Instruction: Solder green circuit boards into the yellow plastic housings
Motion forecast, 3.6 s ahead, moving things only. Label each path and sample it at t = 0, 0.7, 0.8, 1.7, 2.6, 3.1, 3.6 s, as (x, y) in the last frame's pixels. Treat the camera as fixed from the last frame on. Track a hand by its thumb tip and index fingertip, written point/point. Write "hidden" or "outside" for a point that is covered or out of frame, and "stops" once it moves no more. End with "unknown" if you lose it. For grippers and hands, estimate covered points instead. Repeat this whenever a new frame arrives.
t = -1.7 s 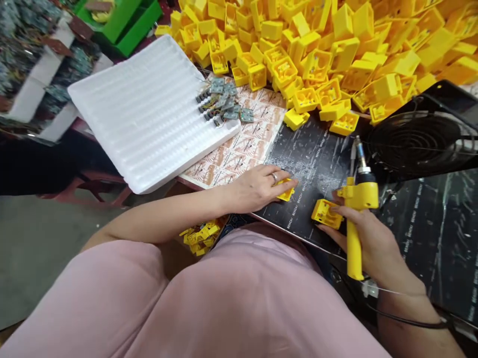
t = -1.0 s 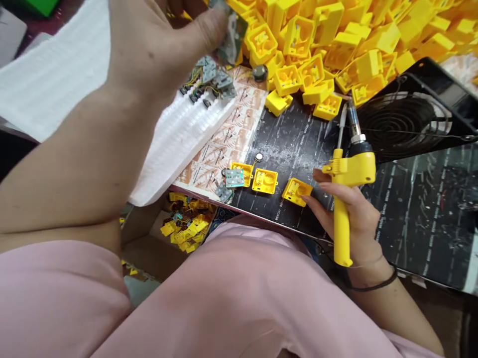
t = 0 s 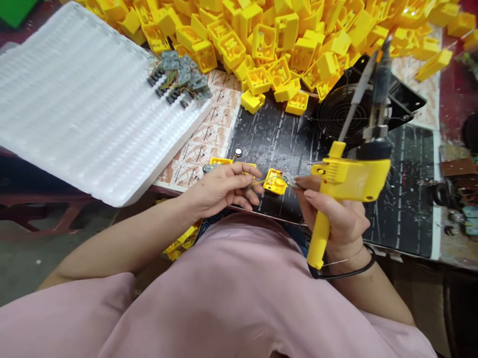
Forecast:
yellow soldering gun: (342, 184) (323, 175) (312, 176) (393, 204) (327, 218) (338, 214) (346, 212)
green circuit board with wires: (290, 180) (275, 193) (270, 197) hidden hidden hidden hidden
left hand: (264, 182)/(262, 181) (268, 181)/(273, 187) (261, 183)/(263, 189) (263, 172)/(258, 175) (262, 178)/(253, 183) (264, 179)/(258, 180) (267, 170)/(268, 174)
right hand: (295, 196)/(292, 198) (281, 196)/(298, 187) (277, 198)/(290, 189) (463, 259)/(419, 190) (319, 219)/(333, 233) (335, 214)/(348, 204) (340, 210)/(359, 195)

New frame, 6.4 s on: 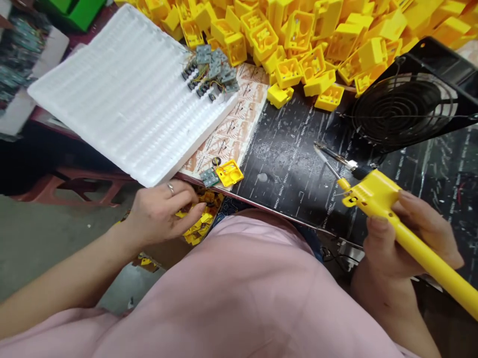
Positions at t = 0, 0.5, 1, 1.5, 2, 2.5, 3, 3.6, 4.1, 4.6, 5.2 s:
yellow soldering gun: (381, 202) (393, 207) (426, 213) (383, 191) (333, 144) (326, 172) (321, 164) (318, 169) stops
white foam tray: (133, 97) (133, 97) (133, 97) (133, 97) (133, 97) (133, 97) (133, 97) (133, 97) (141, 103) (105, 94) (101, 87)
yellow plastic housing: (229, 173) (189, 216) hidden hidden hidden hidden hidden hidden hidden hidden hidden
green circuit board with wires: (209, 178) (170, 214) hidden hidden hidden hidden hidden hidden hidden hidden hidden
yellow plastic housing: hidden hidden hidden (267, 175) (277, 178) (283, 177) stops
yellow plastic housing: hidden hidden hidden hidden (252, 146) (255, 146) (249, 153) (261, 167) stops
yellow plastic housing: (329, 96) (329, 96) (333, 97) (321, 149) (317, 158) (308, 189) (301, 187) (299, 190) (302, 186) stops
left hand: (204, 202)/(202, 199) (201, 211)/(214, 199) (337, 99)/(333, 91) (268, 173)/(279, 163) (276, 186)/(279, 165) (277, 179)/(279, 152) (258, 166)/(252, 138) (240, 169)/(243, 165) (118, 153)/(135, 152) (35, 114)/(26, 92) (176, 120)/(178, 109)
right hand: (361, 214)/(408, 198) (365, 218)/(425, 205) (381, 224)/(465, 225) (343, 209)/(352, 191) (306, 169)/(310, 155) (302, 196)/(306, 181) (279, 194)/(290, 175) (280, 194)/(291, 176) (290, 188)/(296, 176) (290, 187)/(295, 174) (294, 185)/(295, 173)

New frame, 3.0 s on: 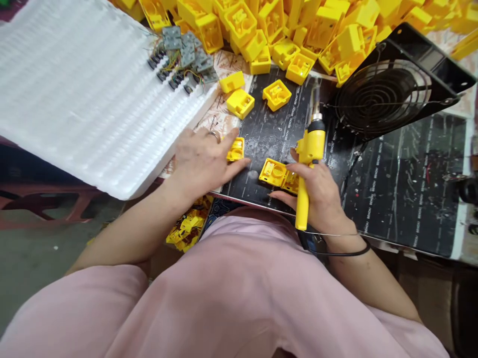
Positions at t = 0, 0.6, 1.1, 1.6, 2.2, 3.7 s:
white foam tray: (101, 94) (101, 94) (88, 94) (35, 85) (34, 79) (34, 79)
yellow plastic housing: (235, 150) (249, 164) stops
left hand: (246, 163)/(236, 133) (227, 168)/(230, 163) (71, 162)/(97, 159) outside (145, 117)/(147, 105) (270, 155)/(266, 166)
right hand: (271, 190)/(281, 170) (272, 191)/(281, 171) (280, 183)/(287, 171) (281, 182)/(286, 168) (284, 179)/(285, 167) unknown

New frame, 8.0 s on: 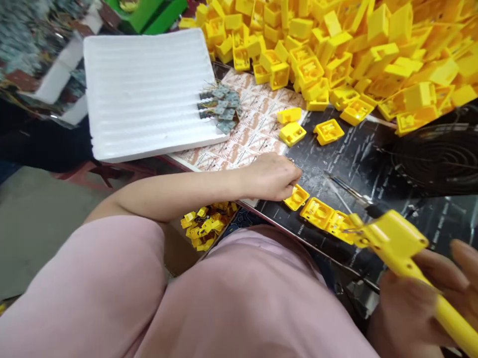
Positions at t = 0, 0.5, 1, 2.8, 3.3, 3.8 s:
yellow soldering gun: hidden (407, 228) hidden (392, 286) (383, 281) (402, 275)
green circuit board with wires: hidden (232, 117) (255, 113) hidden hidden hidden
left hand: (286, 184)/(285, 187) (223, 123)/(215, 123) (273, 135)/(267, 144) (301, 203)/(293, 204) (299, 204)/(292, 205) (305, 200)/(293, 205)

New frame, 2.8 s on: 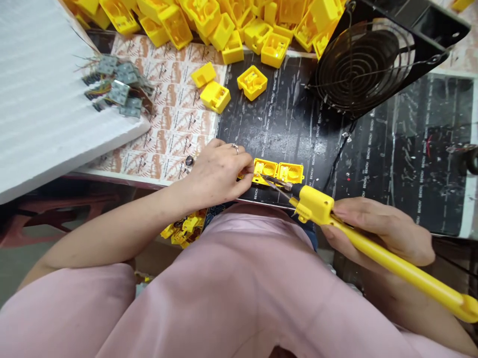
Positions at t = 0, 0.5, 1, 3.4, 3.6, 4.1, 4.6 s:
yellow soldering gun: (325, 214) (326, 211) (331, 200) (303, 153) (297, 149) (352, 170) (396, 189)
green circuit board with wires: hidden hidden hidden (14, 4) (112, 55) hidden hidden
right hand: (318, 222)/(329, 218) (328, 227)/(336, 216) (326, 209)/(352, 187) (277, 182)/(275, 157) (263, 189)/(271, 159) (314, 198)/(316, 183) (383, 210)/(399, 164)

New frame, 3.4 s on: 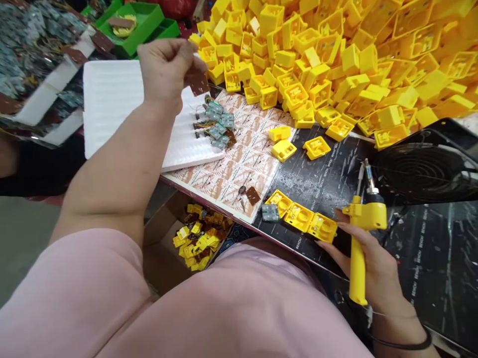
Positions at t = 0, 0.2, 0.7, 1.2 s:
yellow soldering gun: (363, 223) (357, 218) (425, 264) (476, 301)
green circuit board with wires: (197, 80) (239, 116) hidden hidden
left hand: (176, 8)/(202, 46) (271, 86)/(267, 93) (299, 206)/(299, 210) (305, 210)/(298, 212)
right hand: (323, 238)/(336, 219) (309, 240)/(329, 218) (373, 274)/(384, 262) (463, 321)/(477, 274)

